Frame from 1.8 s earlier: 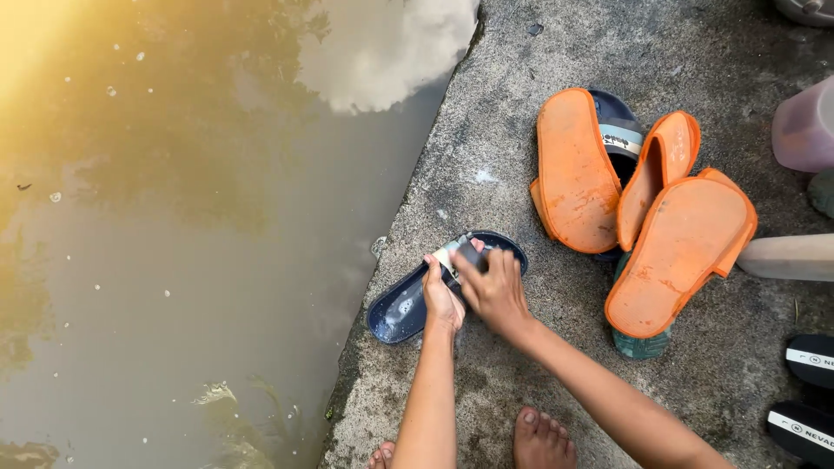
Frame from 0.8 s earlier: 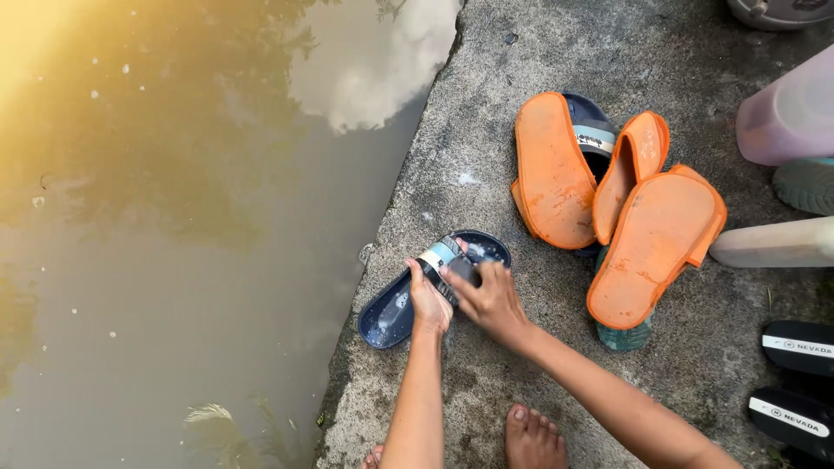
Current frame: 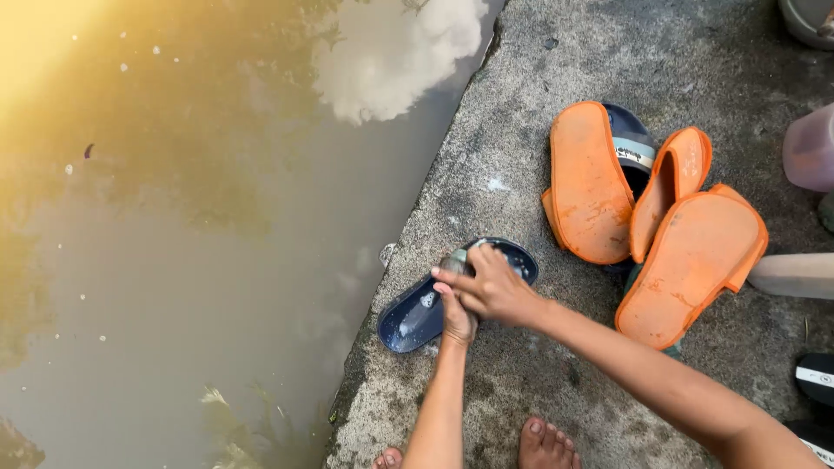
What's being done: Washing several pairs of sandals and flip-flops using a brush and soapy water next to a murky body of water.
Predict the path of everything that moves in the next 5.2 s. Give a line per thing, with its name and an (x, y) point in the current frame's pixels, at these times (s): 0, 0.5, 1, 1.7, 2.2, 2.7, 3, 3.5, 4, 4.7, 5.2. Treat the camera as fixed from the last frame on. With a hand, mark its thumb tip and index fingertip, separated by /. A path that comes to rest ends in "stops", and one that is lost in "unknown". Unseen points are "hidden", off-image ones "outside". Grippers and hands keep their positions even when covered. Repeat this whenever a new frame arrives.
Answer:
black scrub brush with white bristles: (456, 267) (473, 239) (416, 288) (438, 271) (443, 305) (479, 257) (466, 272) (460, 295) (485, 232) (476, 265) (497, 246)
left hand: (431, 287)/(465, 263) (494, 293)/(495, 294) (492, 303)/(494, 290) (500, 295)/(494, 308) (499, 294)/(484, 270) (496, 304)/(497, 304) (495, 304)/(493, 288) (496, 305)/(498, 295) (493, 298)/(494, 301) (493, 293)/(499, 292) (490, 288)/(491, 291)
right hand: (452, 292)/(431, 274) (469, 260)/(457, 240) (424, 306)/(408, 291) (434, 290)/(431, 280) (447, 335)/(426, 325) (467, 291)/(451, 280) (462, 305)/(446, 286) (466, 308)/(446, 295) (469, 258)/(465, 237) (470, 274)/(465, 256) (482, 269)/(474, 246)

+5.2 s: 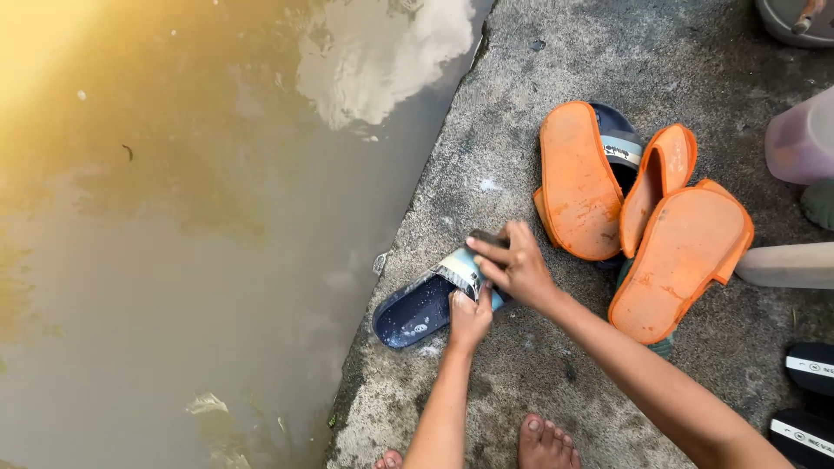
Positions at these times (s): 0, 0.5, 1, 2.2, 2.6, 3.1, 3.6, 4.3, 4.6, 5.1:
navy slide sandal with blue and white strap: (450, 289) (449, 287) (446, 291) (449, 285) (471, 273) (471, 276) (467, 275) (469, 270) (479, 251) (490, 244)
black scrub brush with white bristles: (490, 241) (495, 290) (476, 306) (522, 288) (543, 247) (491, 220) (490, 250) (499, 256) (512, 243) (506, 275)
left hand: (487, 282)/(489, 285) (478, 287)/(490, 266) (428, 270)/(472, 250) (479, 294)/(459, 275) (504, 267)/(501, 244) (447, 249)/(477, 238) (435, 250)/(469, 234) (438, 245)/(471, 230) (483, 222)/(497, 226) (461, 251)/(465, 230)
right hand: (476, 264)/(467, 242) (482, 301)/(478, 278) (461, 324)/(458, 302) (516, 296)/(523, 270) (534, 256)/(543, 229) (470, 228)/(473, 198) (467, 265)/(469, 235) (479, 269)/(486, 241) (500, 248)/(507, 221) (495, 304)/(501, 263)

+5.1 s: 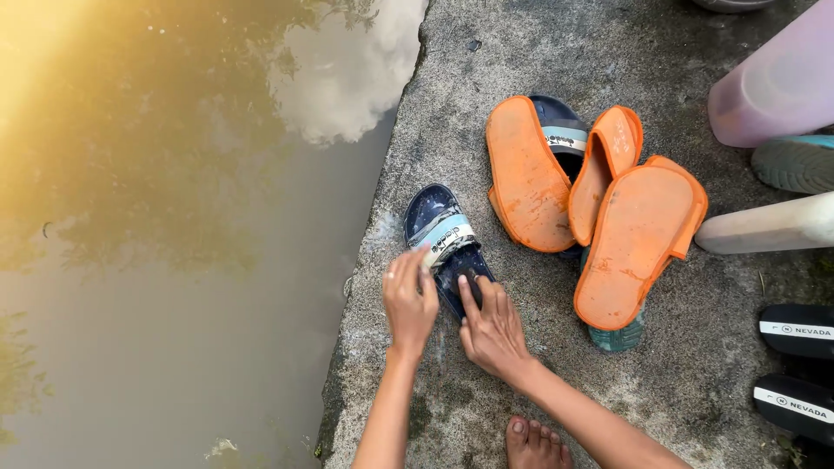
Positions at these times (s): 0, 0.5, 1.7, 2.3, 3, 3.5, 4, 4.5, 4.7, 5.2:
navy slide sandal with blue and white strap: (453, 261) (458, 266) (452, 273) (441, 280) (455, 278) (459, 275) (457, 270) (457, 266) (458, 265) (443, 264)
black scrub brush with white bristles: (474, 289) hidden (455, 303) (440, 298) hidden hidden (501, 325) (570, 289) (584, 255) (400, 314)
left hand: (426, 271)/(427, 250) (443, 240)/(426, 211) (450, 210)/(441, 198) (450, 203)/(447, 211) (448, 205)/(439, 200) (446, 206)/(435, 199) (456, 245)/(420, 199) (510, 331)/(508, 279) (513, 306)/(506, 262) (423, 321)/(415, 309)
right hand: (467, 319)/(467, 278) (448, 274)/(449, 271) (452, 338)/(440, 301) (442, 331)/(431, 299) (453, 286)/(452, 269) (459, 305)/(447, 283) (523, 363)/(505, 329) (588, 311)/(568, 251) (624, 225)/(577, 213) (391, 326)/(391, 284)

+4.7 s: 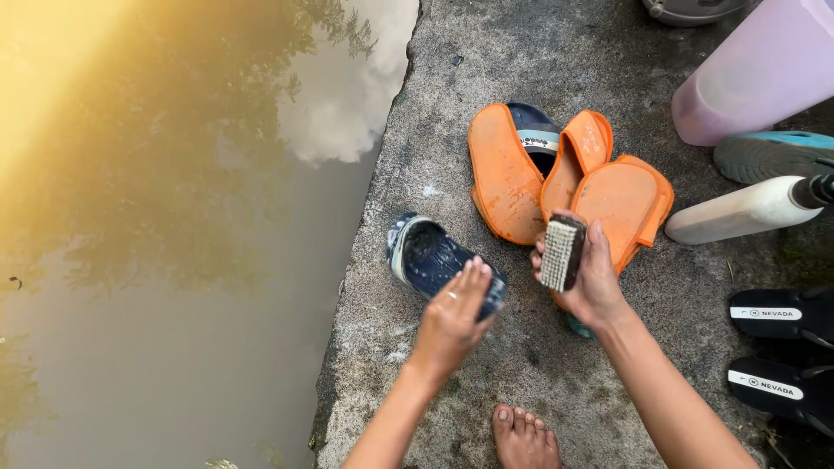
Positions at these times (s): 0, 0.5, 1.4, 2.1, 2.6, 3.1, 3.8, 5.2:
navy slide sandal with blue and white strap: (446, 267) (432, 267) (429, 274) (416, 301) (432, 273) (428, 286) (358, 332) (325, 372)
black scrub brush with white bristles: (562, 253) (391, 311) (420, 289) (476, 245) (479, 249) (444, 266) (389, 289) (368, 330)
left hand: (499, 305)/(489, 262) (414, 322)/(405, 311) (408, 325)/(405, 305) (465, 286)/(449, 255) (470, 277)/(456, 259) (458, 288)/(442, 256) (391, 350)/(377, 327) (327, 403)/(314, 395)
right hand: (596, 223)/(553, 214) (381, 322)/(382, 283) (399, 314)/(400, 284) (455, 253)/(463, 229) (459, 251)/(462, 216) (420, 269)/(421, 231) (367, 298)/(365, 274) (352, 338)/(354, 315)

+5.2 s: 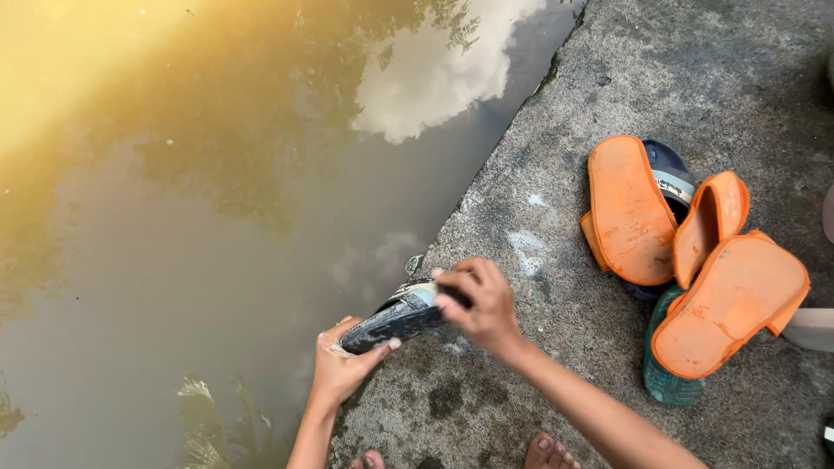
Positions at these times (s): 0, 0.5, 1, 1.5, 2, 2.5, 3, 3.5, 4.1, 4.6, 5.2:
navy slide sandal with blue and white strap: (397, 317) (338, 272) (331, 257) (311, 274) (449, 244) (462, 268) (453, 257) (463, 254) (458, 261) (460, 269) (470, 261)
black scrub brush with white bristles: (453, 293) (502, 248) (442, 250) (511, 250) (557, 208) (538, 237) (496, 243) (451, 279) (529, 228) (515, 225) (466, 253)
left hand: (391, 346)/(379, 333) (318, 315)/(297, 302) (339, 320)/(346, 298) (347, 285)/(330, 260) (388, 247)/(396, 239) (406, 269)/(416, 260) (399, 260)/(409, 253) (405, 256)/(415, 247) (406, 263)/(417, 250) (445, 287)/(431, 258) (443, 293)/(438, 266)
right hand: (438, 294)/(443, 274) (481, 250)/(488, 236) (428, 263)/(428, 240) (498, 253)/(494, 236) (555, 205)/(546, 194) (497, 243)/(498, 223) (469, 258)/(468, 232) (444, 276)/(442, 243) (508, 223)/(516, 201) (494, 227)/(502, 207) (448, 263)/(450, 231)

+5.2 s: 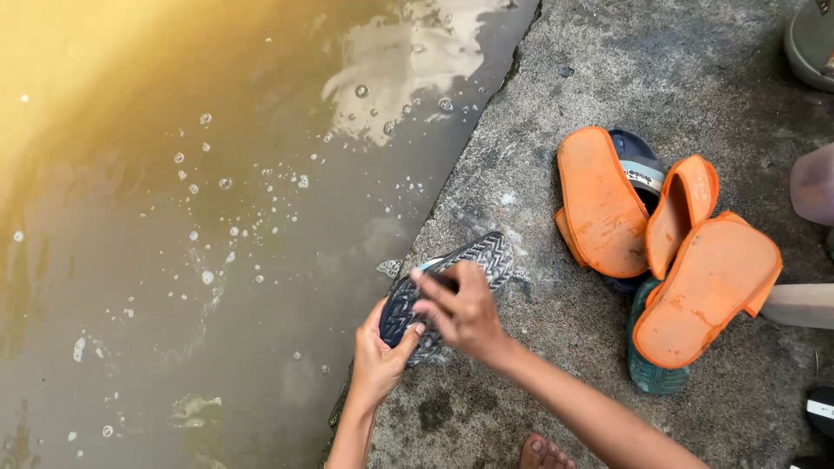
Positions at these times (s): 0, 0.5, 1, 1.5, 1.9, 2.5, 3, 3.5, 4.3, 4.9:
navy slide sandal with blue and white strap: (446, 293) (442, 318) (457, 309) (528, 282) (574, 325) (546, 308) (549, 294) (485, 264) (464, 288) (447, 317)
black scrub brush with white bristles: (440, 285) (495, 256) (529, 247) (613, 256) (647, 231) (600, 241) (613, 206) (499, 277) (465, 265) (494, 280)
left hand: (421, 329)/(413, 301) (424, 351)/(413, 324) (416, 343)/(378, 314) (555, 322)/(561, 242) (596, 303)/(589, 248) (561, 306)/(559, 249) (571, 303)/(558, 254) (493, 299)/(497, 275) (457, 308)/(450, 286) (419, 339)/(410, 319)
right hand: (423, 297)/(422, 264) (471, 261)/(476, 239) (504, 266)/(506, 220) (577, 296)/(573, 262) (603, 249)/(613, 198) (557, 260)/(557, 209) (576, 209)/(587, 154) (463, 295)/(490, 267) (448, 250)/(471, 256) (472, 271)/(491, 282)

